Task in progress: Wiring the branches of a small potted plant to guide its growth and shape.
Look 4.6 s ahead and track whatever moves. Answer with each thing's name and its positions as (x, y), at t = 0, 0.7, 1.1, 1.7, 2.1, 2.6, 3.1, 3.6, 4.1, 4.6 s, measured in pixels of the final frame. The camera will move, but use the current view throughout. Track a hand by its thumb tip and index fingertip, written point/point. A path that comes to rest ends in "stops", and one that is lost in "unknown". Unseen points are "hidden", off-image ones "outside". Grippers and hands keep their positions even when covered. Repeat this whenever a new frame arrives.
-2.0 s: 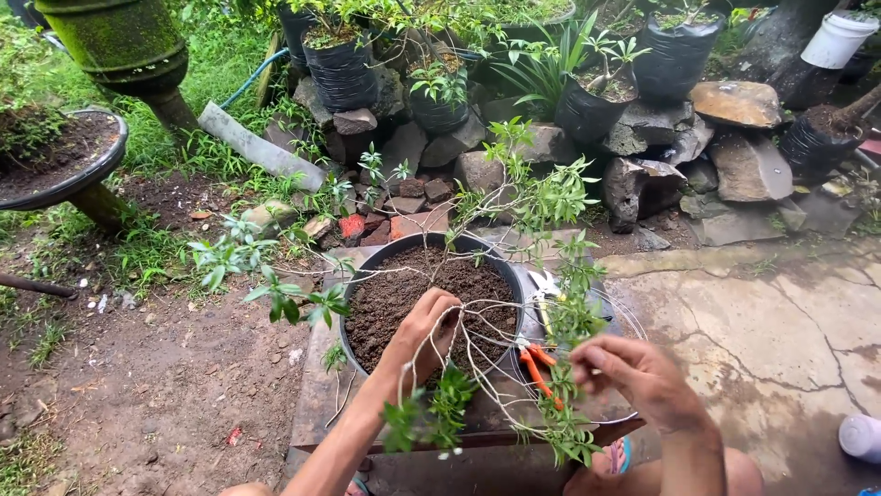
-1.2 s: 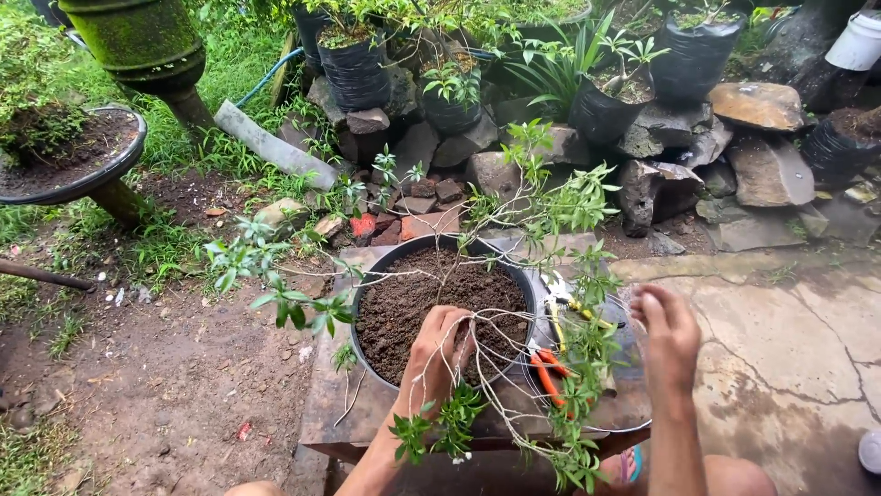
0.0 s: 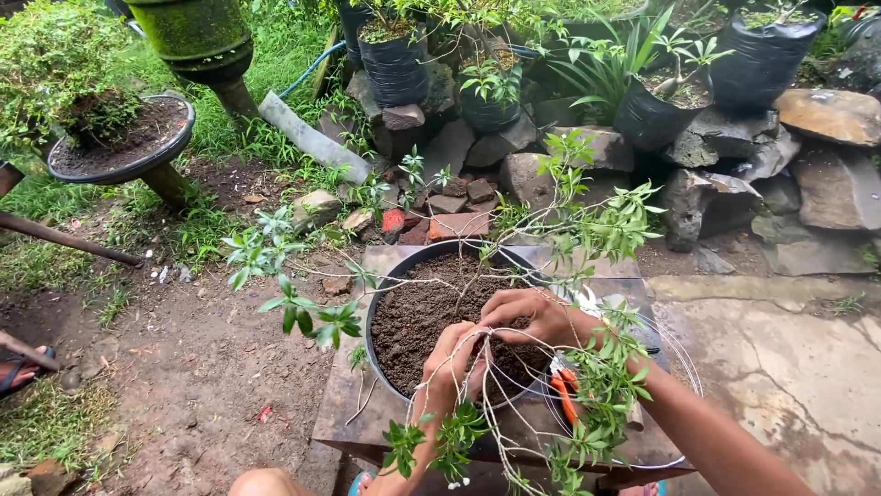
small leafy potted plant: (478, 317) (477, 316) (477, 317) (477, 318) (477, 317) (471, 320) (467, 332) (474, 329) stops
right hand: (490, 334)/(477, 329) (484, 328)/(475, 333) (479, 324)/(475, 333) (484, 324)/(478, 329) (485, 323)/(479, 331) (648, 337)/(635, 313) (518, 417)/(493, 376) (521, 377)/(492, 356) (517, 363)/(490, 343) (513, 363)/(489, 343)

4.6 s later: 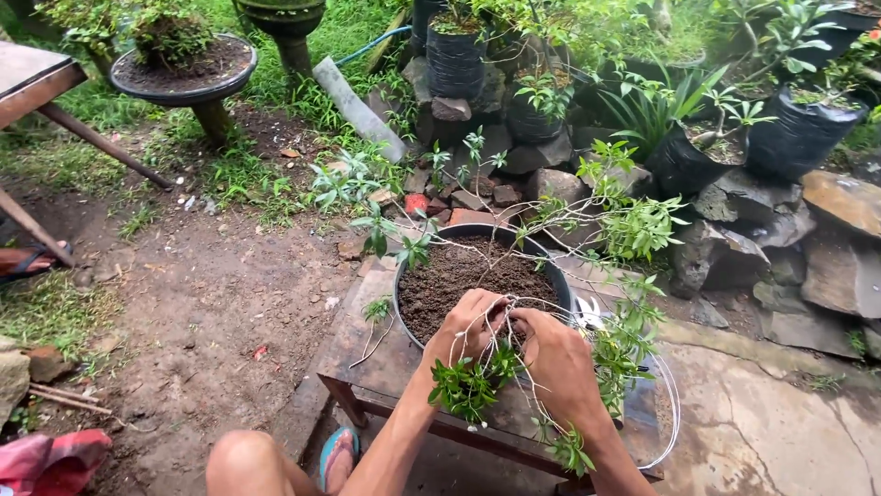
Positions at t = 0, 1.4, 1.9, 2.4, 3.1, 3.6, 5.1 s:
left hand: (503, 316)/(507, 300) (505, 316)/(509, 304) (506, 315)/(506, 301) (501, 329)/(508, 320) (501, 325)/(507, 317) stops
right hand: (532, 333)/(513, 311) (524, 322)/(509, 316) (520, 325)/(509, 317) (526, 323)/(513, 316) (524, 325)/(513, 317) (515, 330)/(507, 324) (503, 340)/(495, 330)

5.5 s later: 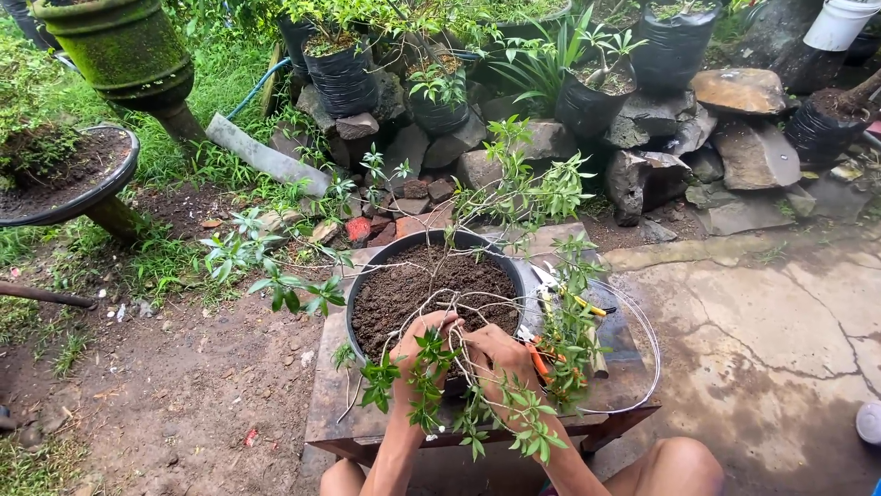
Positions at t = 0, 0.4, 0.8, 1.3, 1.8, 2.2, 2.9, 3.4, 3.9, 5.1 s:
short piece of silver wire: (456, 317) (454, 317) (454, 319) (453, 320) (455, 316) (454, 317) (454, 317) (456, 310) (451, 301) (456, 298)
left hand: (447, 326)/(457, 317) (447, 324)/(449, 311) (445, 323)/(452, 313) (462, 325)/(446, 303) (467, 323)/(452, 305) (464, 326)/(457, 309) (454, 325)/(458, 318) (464, 324)/(458, 314) (466, 318)/(460, 309) (471, 326)/(461, 310)
right hand: (464, 346)/(453, 338) (465, 343)/(455, 335) (468, 341)/(458, 326) (466, 329)/(455, 324) (476, 326)/(461, 313) (475, 336)/(465, 313) (468, 336)/(463, 320) (476, 326)/(464, 313) (461, 300)/(453, 302) (461, 293)/(454, 305)

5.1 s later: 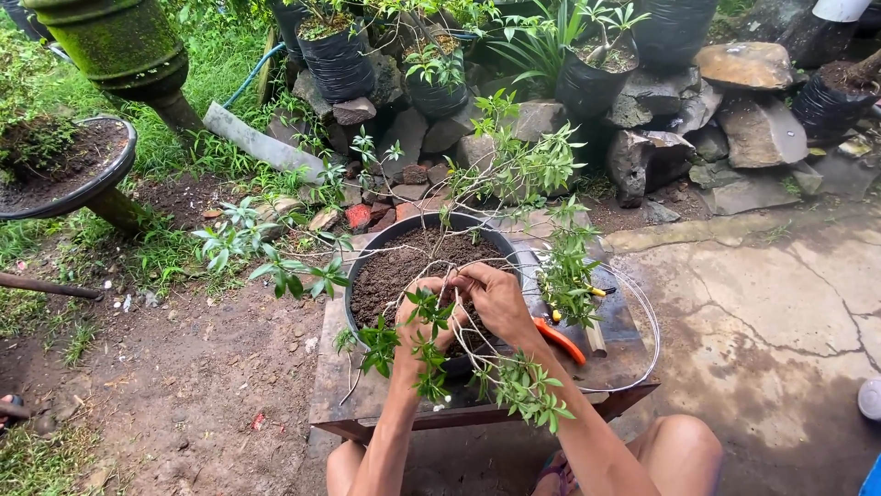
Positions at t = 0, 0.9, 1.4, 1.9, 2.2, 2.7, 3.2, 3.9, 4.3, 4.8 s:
left hand: (465, 305)/(455, 290) (451, 317)/(444, 296) (448, 319)/(456, 303) (434, 300)/(433, 292) (438, 294)/(435, 287) (429, 321)/(429, 312) (474, 321)/(442, 296) (468, 293)/(450, 301) (461, 288)/(453, 290) (459, 291)/(444, 290)
right hand: (455, 273)/(449, 285) (454, 275)/(446, 286) (455, 276)/(450, 290) (457, 276)/(450, 288) (455, 278)/(448, 288) (458, 280)/(447, 290) (461, 289)/(447, 287) (456, 281)/(450, 289) (452, 281)/(446, 292) (456, 275)/(448, 264)

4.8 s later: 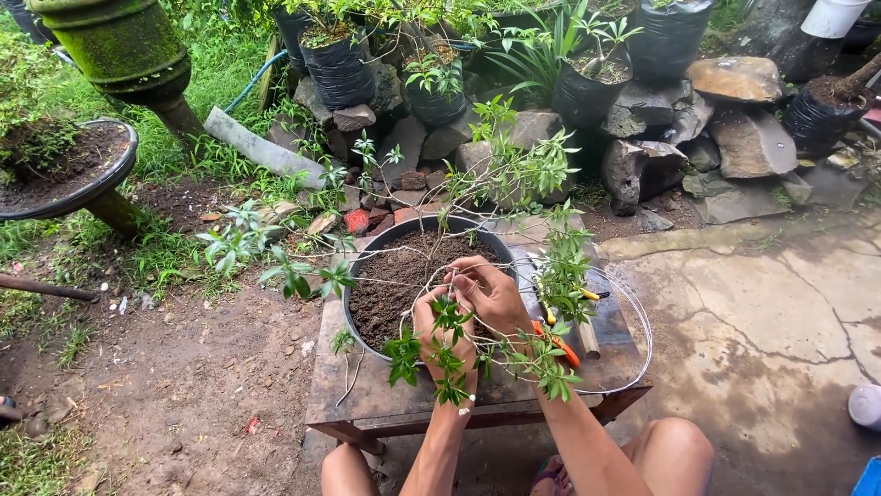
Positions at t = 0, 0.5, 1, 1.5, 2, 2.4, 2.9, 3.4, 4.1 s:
right hand: (455, 276)/(448, 265) (446, 268)/(441, 283) (443, 279)/(441, 273) (442, 274)/(435, 288) (437, 274)/(432, 274) (430, 282)/(430, 266) (429, 288)/(427, 267) (436, 283)/(426, 260) (453, 287)/(455, 293)

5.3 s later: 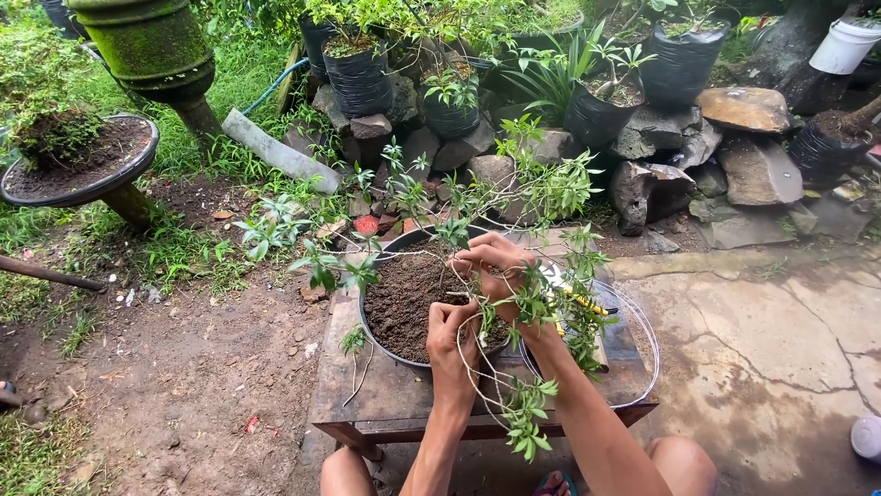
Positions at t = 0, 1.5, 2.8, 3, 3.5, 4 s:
short piece of silver wire: (467, 292) (464, 311) (467, 289) stops
left hand: (478, 317)/(478, 305) (467, 337)/(465, 317) (469, 292)/(479, 304) stops
right hand: (454, 262)/(456, 257) (484, 308)/(477, 301) (493, 298)/(493, 296) (491, 292)/(494, 291) (494, 305)/(497, 306) (483, 314)/(484, 313)

